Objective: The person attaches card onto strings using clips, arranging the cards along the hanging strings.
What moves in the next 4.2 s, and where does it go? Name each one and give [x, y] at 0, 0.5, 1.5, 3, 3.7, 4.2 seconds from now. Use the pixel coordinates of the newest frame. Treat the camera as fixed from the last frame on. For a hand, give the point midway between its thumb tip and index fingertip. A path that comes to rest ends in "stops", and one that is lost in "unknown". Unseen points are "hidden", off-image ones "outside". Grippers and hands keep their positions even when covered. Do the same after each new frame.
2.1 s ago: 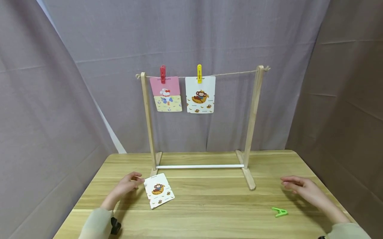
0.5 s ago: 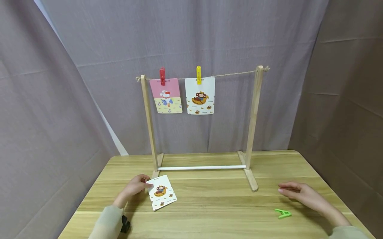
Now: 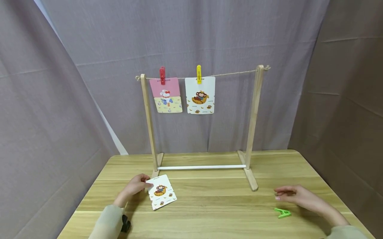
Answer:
green clip: [283, 213] [283, 213] [279, 212] [277, 205] [275, 201] [275, 199]
right hand: [282, 193] [282, 198] [283, 205] [278, 205] [277, 200] [277, 198]

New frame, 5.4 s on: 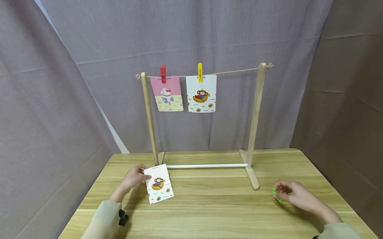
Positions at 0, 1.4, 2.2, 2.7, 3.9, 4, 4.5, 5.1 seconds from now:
white monkey card: [159, 184] [149, 172] [146, 160] [146, 148] [146, 129] [149, 128] [163, 121] hidden
green clip: [277, 196] [289, 183] [293, 176] [294, 168] [294, 155] [294, 155] [296, 155] hidden
left hand: [157, 173] [150, 162] [147, 150] [145, 139] [145, 120] [148, 119] [162, 112] unknown
right hand: [279, 192] [289, 177] [295, 170] [296, 163] [297, 151] stops

